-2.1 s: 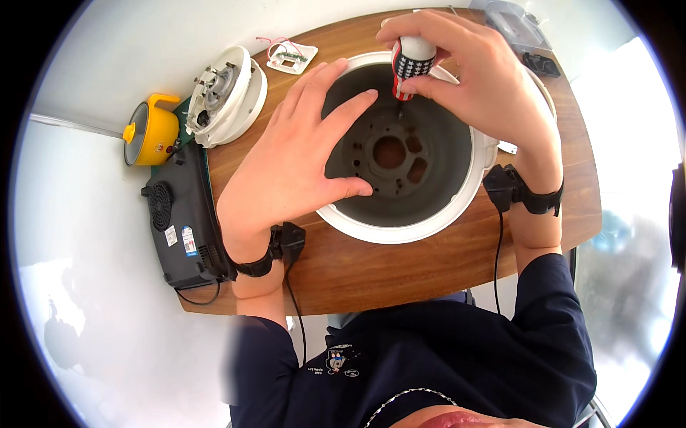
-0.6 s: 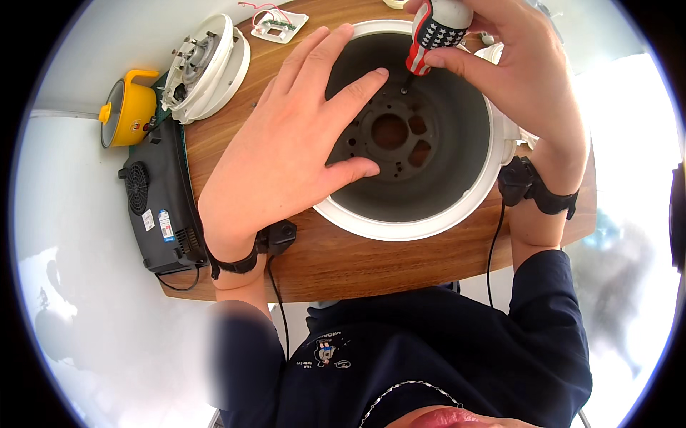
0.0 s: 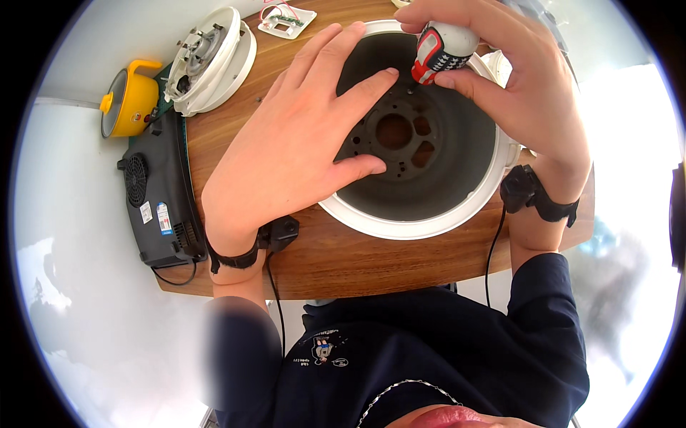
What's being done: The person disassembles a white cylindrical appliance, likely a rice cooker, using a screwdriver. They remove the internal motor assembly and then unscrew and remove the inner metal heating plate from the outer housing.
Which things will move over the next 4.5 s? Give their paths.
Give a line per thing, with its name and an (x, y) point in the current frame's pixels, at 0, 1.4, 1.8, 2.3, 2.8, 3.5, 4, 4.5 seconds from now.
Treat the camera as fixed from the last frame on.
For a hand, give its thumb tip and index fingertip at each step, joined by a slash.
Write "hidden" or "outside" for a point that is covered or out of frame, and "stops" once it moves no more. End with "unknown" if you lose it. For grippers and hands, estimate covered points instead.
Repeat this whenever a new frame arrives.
screwdriver with stars-and-stripes handle: (437, 56) (434, 39) (426, 38) (435, 45) (439, 48) (427, 53) (428, 43) (426, 43)
left hand: (358, 157)/(396, 77) (363, 150)/(397, 75) (360, 150)/(395, 74) (355, 149)/(394, 76) (360, 147)/(412, 76) (377, 131)/(397, 60) (357, 149)/(394, 78) (360, 147)/(395, 77)
right hand: (451, 72)/(414, 15) (444, 34)/outside (445, 36)/outside (460, 39)/(436, 0) (450, 25)/outside (440, 30)/outside (418, 45)/outside (436, 55)/outside

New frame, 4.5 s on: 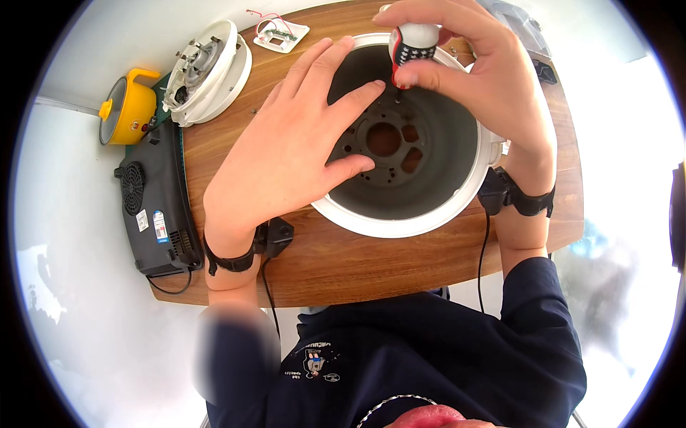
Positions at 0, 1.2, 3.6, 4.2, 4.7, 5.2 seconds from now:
white rice cooker housing with grey metal liner: (393, 136) (393, 136) (381, 132) (378, 116) (359, 88) (274, 22)
screwdriver with stars-and-stripes handle: (411, 56) (499, 15) hidden hidden hidden (550, 34)
small silver screw: (398, 102) (357, 79) (267, 113) hidden hidden hidden
left hand: (351, 155)/(383, 88) (351, 99)/(346, 70) (390, 239)/(393, 199) (397, 225)/(387, 201) (383, 214)/(315, 130) (98, 71)/(144, 19)

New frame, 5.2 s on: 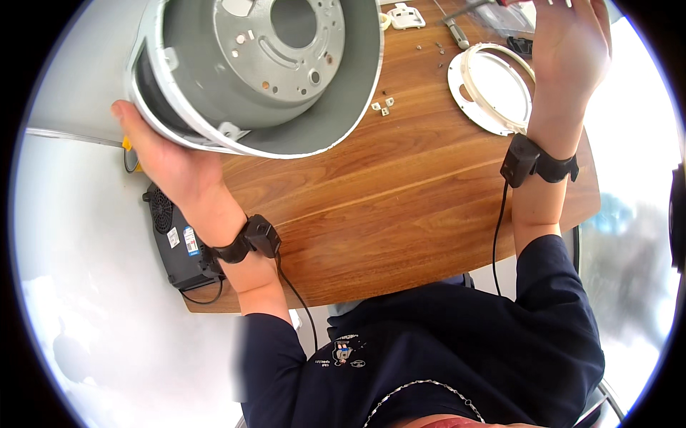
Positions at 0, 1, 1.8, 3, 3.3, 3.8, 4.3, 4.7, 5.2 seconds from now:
white rice cooker housing with grey metal liner: (259, 53) (291, 61) (263, 119) (259, 143) (280, 151) (338, 154) (340, 156) (340, 156) (343, 151)
screwdriver with stars-and-stripes handle: (502, 3) (473, 46) (451, 75) (363, 38) (362, 55) (418, 50) (554, 95) (466, 124) (399, 149)
left hand: (122, 108)/(153, 64) (177, 80)/(204, 50) (167, 138)/(188, 106) (210, 179)/(224, 166) (235, 158)/(245, 153) (265, 135)/(284, 133) (267, 145)/(283, 136) (265, 142)/(285, 134) (267, 146)/(280, 131)

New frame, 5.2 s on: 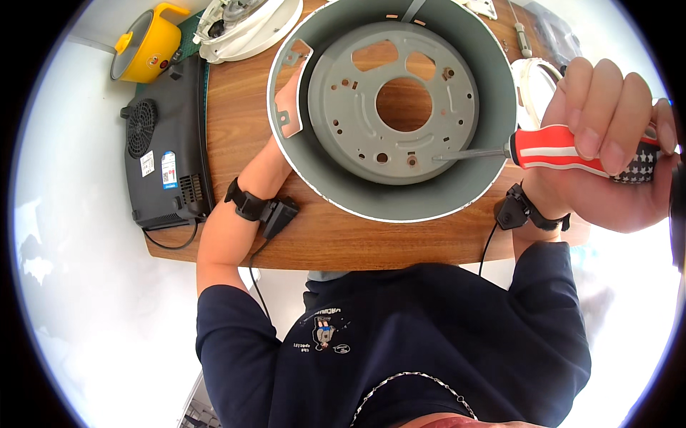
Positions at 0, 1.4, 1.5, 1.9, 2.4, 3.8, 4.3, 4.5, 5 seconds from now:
white rice cooker housing with grey metal liner: (392, 107) (398, 91) (397, 88) (393, 86) (385, 86) (394, 82) (397, 86) (395, 88) (389, 95)
screwdriver with stars-and-stripes handle: (557, 149) (557, 95) (554, 84) (549, 56) (554, 81) (527, 62) (537, 72) (536, 63) (547, 89)

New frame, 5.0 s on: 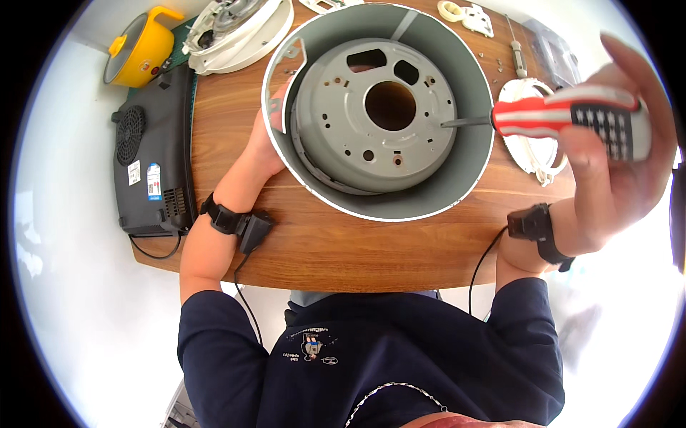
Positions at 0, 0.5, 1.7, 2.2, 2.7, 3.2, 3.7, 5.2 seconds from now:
screwdriver with stars-and-stripes handle: (549, 118) (543, 109) (565, 67) (541, 62) (536, 56) (538, 54) (536, 48) (543, 67)

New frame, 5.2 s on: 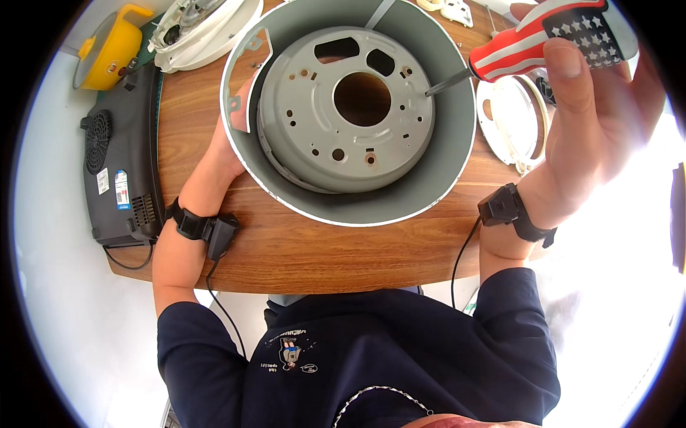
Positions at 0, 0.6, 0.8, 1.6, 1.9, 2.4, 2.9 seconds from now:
screwdriver with stars-and-stripes handle: (527, 48) (534, 51) (535, 68) (540, 74) hidden hidden hidden

